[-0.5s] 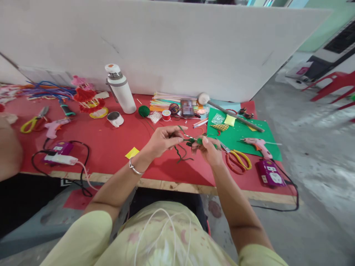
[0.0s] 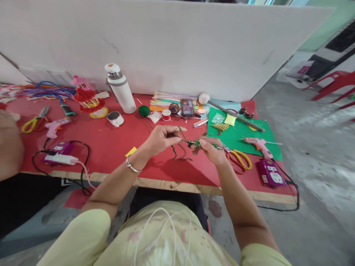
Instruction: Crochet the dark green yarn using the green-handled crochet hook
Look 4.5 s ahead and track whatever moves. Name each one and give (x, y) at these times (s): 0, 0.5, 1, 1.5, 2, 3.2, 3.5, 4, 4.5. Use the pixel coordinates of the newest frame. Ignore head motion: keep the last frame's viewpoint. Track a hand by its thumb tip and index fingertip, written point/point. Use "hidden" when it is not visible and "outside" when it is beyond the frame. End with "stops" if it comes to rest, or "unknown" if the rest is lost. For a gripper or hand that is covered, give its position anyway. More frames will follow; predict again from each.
green-handled crochet hook: (211, 146) (212, 146) (211, 146) (211, 146) (211, 147) (212, 146) (212, 146) (209, 149) (204, 154)
right hand: (199, 141)/(194, 149) (200, 142)/(193, 149) (201, 141)/(193, 147) (200, 142)/(193, 148) (199, 142)/(192, 148) (200, 141)/(192, 145) (199, 142)/(192, 147) (197, 143)/(192, 150) (193, 147)/(189, 153)

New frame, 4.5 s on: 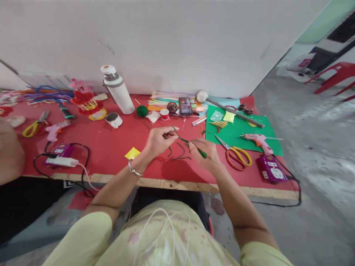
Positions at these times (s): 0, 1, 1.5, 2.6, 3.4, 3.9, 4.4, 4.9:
green-handled crochet hook: (201, 152) (192, 154) (204, 156) (194, 155) (198, 159) (198, 152) stops
dark green yarn crochet piece: (184, 140) (181, 142) (181, 144) (186, 145) (182, 147) (185, 151) (182, 145) (181, 148)
left hand: (177, 137)/(179, 134) (176, 143)/(177, 136) (175, 143)/(179, 138) (183, 142)/(185, 137) (175, 146)/(181, 142) (185, 147)/(190, 140) (178, 144)/(185, 138) unknown
right hand: (190, 145)/(187, 151) (184, 153)/(180, 147) (192, 153)/(184, 152) (188, 152)/(184, 147) (191, 157)/(184, 151) (199, 146)/(188, 152) (191, 154)/(184, 150) (196, 154)/(183, 152)

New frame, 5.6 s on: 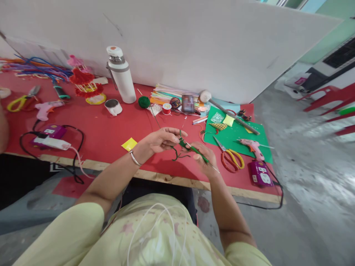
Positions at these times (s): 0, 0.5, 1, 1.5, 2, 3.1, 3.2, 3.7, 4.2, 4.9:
green-handled crochet hook: (200, 154) (196, 152) (199, 152) (200, 153) (200, 155) (203, 154) (201, 151) (198, 151) (203, 147) (203, 149)
dark green yarn crochet piece: (183, 143) (184, 144) (183, 146) (185, 147) (185, 147) (190, 154) (190, 150) (190, 140) (188, 144) (189, 144)
left hand: (179, 142)/(185, 137) (182, 143)/(189, 135) (177, 144)/(184, 138) (183, 143)/(187, 136) (180, 145)/(185, 139) (189, 151)/(194, 145) (192, 147)/(193, 141) (189, 140)/(189, 132) (185, 146)/(187, 139) (189, 143)/(191, 132)
right hand: (194, 157)/(186, 148) (197, 150)/(183, 148) (194, 156)/(184, 147) (197, 155)/(186, 147) (192, 161)/(185, 147) (208, 148)/(192, 157) (208, 145)/(191, 152) (195, 145)/(189, 144) (199, 140)/(195, 150) (201, 143)/(191, 147)

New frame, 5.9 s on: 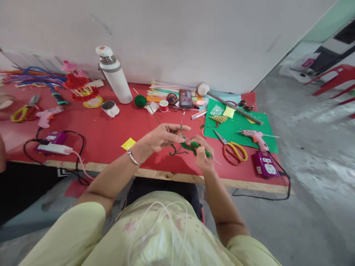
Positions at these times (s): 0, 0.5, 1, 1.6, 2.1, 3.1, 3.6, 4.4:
green-handled crochet hook: (201, 150) (204, 152) (206, 144) (208, 106) (211, 96) (203, 95) (205, 96) (207, 98)
dark green yarn crochet piece: (186, 146) (181, 152) (193, 148) (186, 111) (191, 96) (186, 97) stops
left hand: (184, 141)/(189, 131) (179, 145)/(188, 137) (192, 142)/(194, 136) (191, 107)/(188, 107) (195, 95)/(193, 88) (183, 96)/(185, 90) stops
right hand: (200, 148)/(186, 146) (195, 156)/(188, 148) (204, 139)/(192, 146) (189, 105)/(189, 111) (197, 87)/(190, 106) (197, 88)/(191, 100) (197, 90)/(192, 102) (196, 95)/(190, 104)

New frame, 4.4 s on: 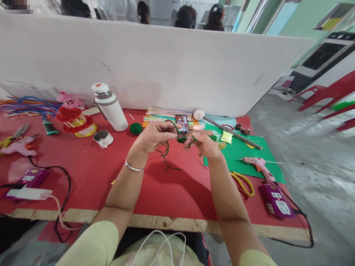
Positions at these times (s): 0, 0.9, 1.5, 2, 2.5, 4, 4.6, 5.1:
green-handled crochet hook: (205, 137) (205, 141) (193, 150) (206, 135) (202, 133) (206, 135) (207, 137) (203, 141)
dark green yarn crochet piece: (181, 139) (181, 135) (177, 131) (183, 135) (182, 137) (183, 138) (183, 138) (180, 134)
left hand: (178, 137)/(181, 129) (179, 132)/(179, 126) (176, 128)/(174, 120) (180, 134)/(181, 124) (180, 136)/(182, 125) (180, 137)/(182, 125) (179, 135)/(181, 125) (178, 133)/(177, 123)
right hand: (192, 134)/(187, 142) (190, 133)/(186, 145) (182, 138)/(178, 140) (197, 126)/(190, 135) (195, 125)/(192, 135) (195, 131)/(189, 138) (193, 131)/(187, 140) (189, 132)/(185, 143)

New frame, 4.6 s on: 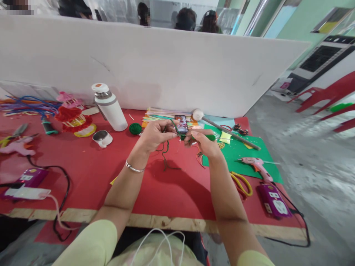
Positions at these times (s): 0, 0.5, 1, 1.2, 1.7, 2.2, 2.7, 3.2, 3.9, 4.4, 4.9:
green-handled crochet hook: (205, 137) (201, 141) (203, 141) (204, 139) (205, 139) (204, 135) (203, 134) (204, 136) (205, 138) (200, 141) (197, 145)
left hand: (178, 135)/(179, 125) (177, 133)/(176, 123) (177, 133)/(177, 124) (177, 132)/(178, 123) (178, 131)/(178, 123) (179, 132)/(179, 124) (179, 134)/(180, 123) (179, 134)/(180, 124) (179, 133)/(175, 131) (176, 132)/(176, 120) (175, 130)/(176, 119)
right hand: (191, 131)/(186, 139) (187, 132)/(184, 143) (190, 130)/(184, 141) (191, 129)/(185, 139) (192, 130)/(185, 138) (194, 126)/(187, 134) (194, 127)/(188, 133) (193, 131)/(187, 137) (191, 130)/(185, 140) (187, 132)/(184, 142) (185, 135)/(182, 141)

